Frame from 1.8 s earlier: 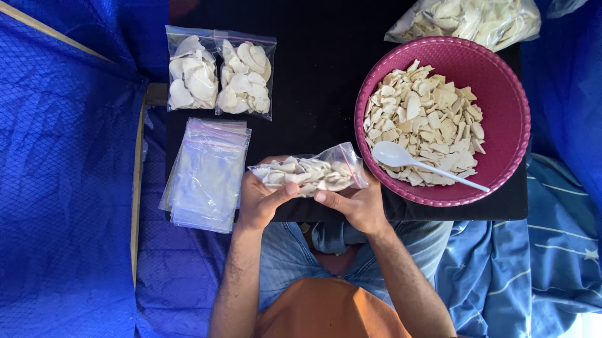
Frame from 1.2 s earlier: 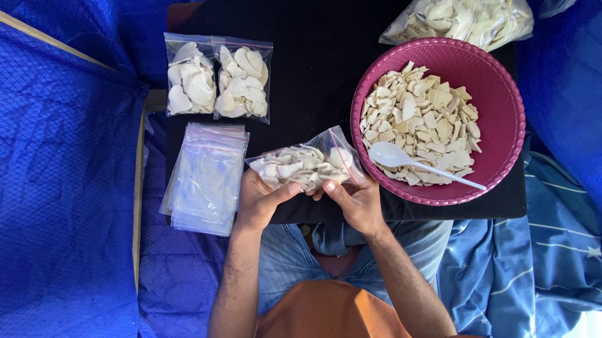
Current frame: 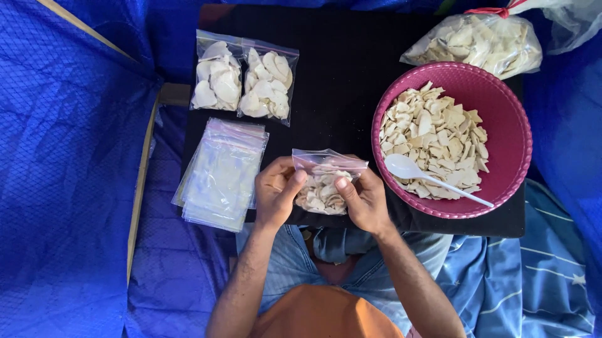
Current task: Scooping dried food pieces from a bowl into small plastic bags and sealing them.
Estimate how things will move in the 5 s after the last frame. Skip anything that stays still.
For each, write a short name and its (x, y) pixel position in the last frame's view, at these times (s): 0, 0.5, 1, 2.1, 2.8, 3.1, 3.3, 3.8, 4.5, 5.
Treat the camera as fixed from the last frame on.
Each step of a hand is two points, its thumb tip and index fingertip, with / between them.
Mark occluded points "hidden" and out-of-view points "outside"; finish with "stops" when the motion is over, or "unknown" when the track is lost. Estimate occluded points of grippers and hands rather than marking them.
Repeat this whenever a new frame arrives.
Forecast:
left hand: (304, 174)/(308, 165) (316, 167)/(314, 159) (317, 168)/(316, 162) (318, 165)/(318, 159) (322, 168)/(315, 154) (318, 166)/(311, 153) (318, 164)/(311, 154) (315, 162)/(303, 147) (306, 158)/(294, 144) (308, 176)/(314, 157)
right hand: (336, 180)/(329, 167) (344, 171)/(338, 165) (344, 168)/(338, 163) (340, 167)/(337, 164) (338, 166)/(346, 152) (335, 166)/(347, 153) (335, 166)/(349, 156) (335, 166)/(360, 155) (335, 166)/(361, 145) (327, 187)/(349, 141)

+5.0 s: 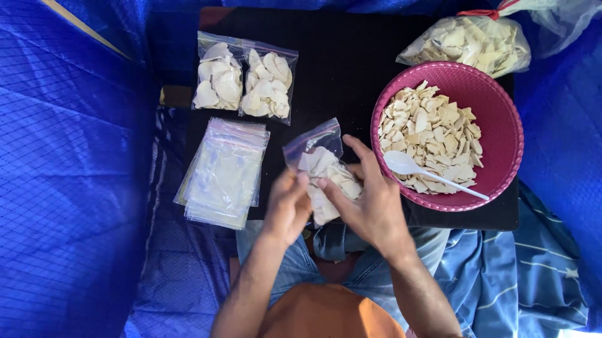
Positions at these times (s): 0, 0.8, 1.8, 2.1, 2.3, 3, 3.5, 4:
small zip bag filled with dried pieces: (322, 171) (312, 172) (287, 159) (255, 114) (224, 65) (198, 51) (194, 58) (194, 58)
left hand: (305, 174)/(311, 156) (328, 193)/(316, 171) (293, 198)/(281, 150) (254, 156)/(240, 110) (217, 106)/(198, 62) (197, 83)/(179, 46) (214, 153)/(196, 129) (225, 162)/(191, 129)
right hand: (325, 184)/(345, 139) (332, 196)/(351, 156) (300, 159)/(297, 140) (264, 118)/(267, 98) (235, 70)/(246, 70) (225, 55)/(233, 31) (235, 146)/(237, 131) (232, 139)/(231, 129)

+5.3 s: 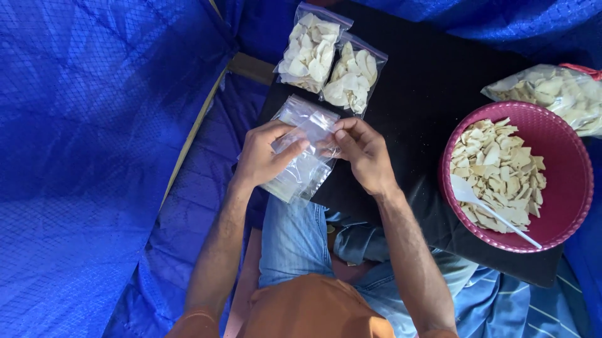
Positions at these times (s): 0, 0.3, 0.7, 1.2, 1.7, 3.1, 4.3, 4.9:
empty clear zip bag: (303, 150) (336, 139) (412, 165) (416, 181) (405, 184) (387, 180) (381, 195) (405, 201)
white plastic spoon: (486, 207) (486, 207) (486, 207) (486, 207) (486, 207) (486, 207) (486, 207) (470, 201)
left hand: (308, 143)/(303, 138) (309, 163)/(296, 134) (327, 179)/(318, 128) (372, 189)/(376, 179) (380, 165)/(352, 130) (376, 200)/(375, 203) (383, 209)/(381, 193) (375, 206)/(374, 202)
right hand: (337, 131)/(330, 126) (396, 140)/(395, 128) (470, 180)/(485, 169) (456, 213)/(467, 196) (425, 220)/(430, 220) (384, 223)/(412, 212) (398, 220)/(400, 229) (501, 207)/(517, 196)

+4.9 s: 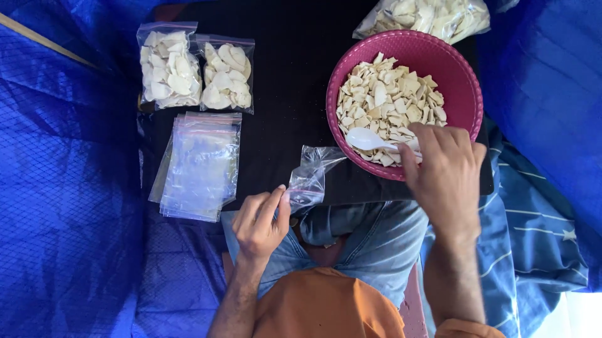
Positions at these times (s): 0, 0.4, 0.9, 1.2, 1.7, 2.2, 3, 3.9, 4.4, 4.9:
empty clear zip bag: (311, 175) (310, 172) (289, 160) (306, 165) (296, 182) (290, 189) (278, 193) (283, 186) (277, 184) (286, 180)
white plastic spoon: (388, 146) (396, 133) (309, 213) (308, 202) (318, 192) (299, 197) (307, 199) (283, 204) (298, 218) (288, 199)
left hand: (284, 192)/(284, 188) (279, 194)/(279, 191) (280, 193)/(280, 196) (291, 200)/(293, 204) (312, 222)/(315, 229) (260, 201)/(272, 184) (244, 203)/(248, 198) (275, 188)/(279, 175) (259, 174)/(265, 171) (289, 197)/(290, 177)
right hand: (404, 142)/(413, 126) (420, 154)/(418, 141) (340, 238)/(336, 222) (336, 226)/(334, 212) (335, 208)/(333, 205) (321, 220)/(321, 215) (330, 221)/(329, 216) (310, 228)/(309, 215) (331, 227)/(325, 217) (320, 224)/(313, 228)

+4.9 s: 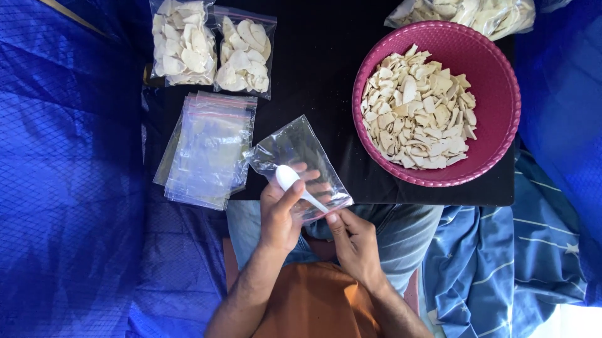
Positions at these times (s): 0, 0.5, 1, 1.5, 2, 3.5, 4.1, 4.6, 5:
empty clear zip bag: (297, 169) (288, 164) (292, 159) (282, 169) (286, 170) (286, 168) (301, 171) (305, 180) (317, 175)
white plastic spoon: (303, 192) (318, 187) (304, 205) (300, 205) (293, 219) (308, 208) (316, 199) (322, 189) (340, 179)
left hand: (300, 187)/(302, 166) (258, 172)/(277, 154) (275, 186)/(292, 152) (253, 183)/(278, 151) (249, 190)/(286, 149) (299, 201)/(309, 159) (315, 209)/(333, 162) (328, 230)/(350, 199) (341, 211)/(357, 179)
right hand: (330, 217)/(322, 220) (341, 216)/(326, 222) (319, 229)/(320, 220) (328, 231)/(316, 231) (320, 239)/(308, 245) (335, 236)/(322, 241) (337, 239)/(330, 243) (348, 229)/(348, 220) (360, 212)/(384, 192)

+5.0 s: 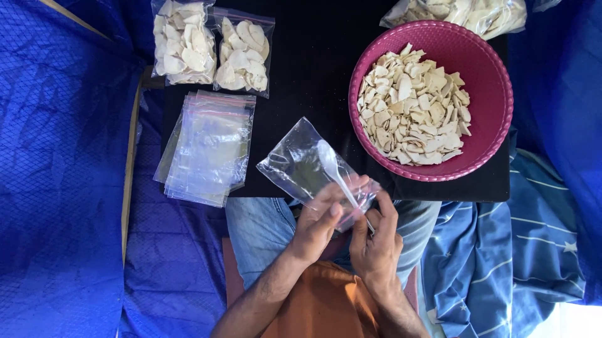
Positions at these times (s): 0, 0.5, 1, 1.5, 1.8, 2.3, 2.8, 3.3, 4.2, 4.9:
empty clear zip bag: (316, 174) (324, 176) (311, 180) (322, 183) (321, 185) (332, 172) (337, 174) (333, 175) (312, 146) (306, 153)
white plastic spoon: (340, 178) (349, 176) (314, 188) (323, 183) (322, 183) (338, 175) (345, 174) (340, 187) (459, 117) (456, 90)
left hand: (339, 209)/(356, 178) (336, 234)/(338, 205) (340, 206)/(348, 206) (338, 205)/(345, 194) (339, 209)/(346, 200) (347, 216)/(343, 221) (334, 215)/(339, 216) (326, 215)/(330, 217) (297, 174)/(290, 154) (308, 192)/(284, 145)
right hand: (359, 212)/(383, 191) (360, 209)/(364, 191) (347, 220)/(344, 209) (352, 215)/(351, 201) (353, 215)/(352, 199) (363, 206)/(363, 191) (366, 207)/(370, 191) (364, 211)/(391, 188) (509, 114)/(504, 112) (472, 91)/(469, 83)

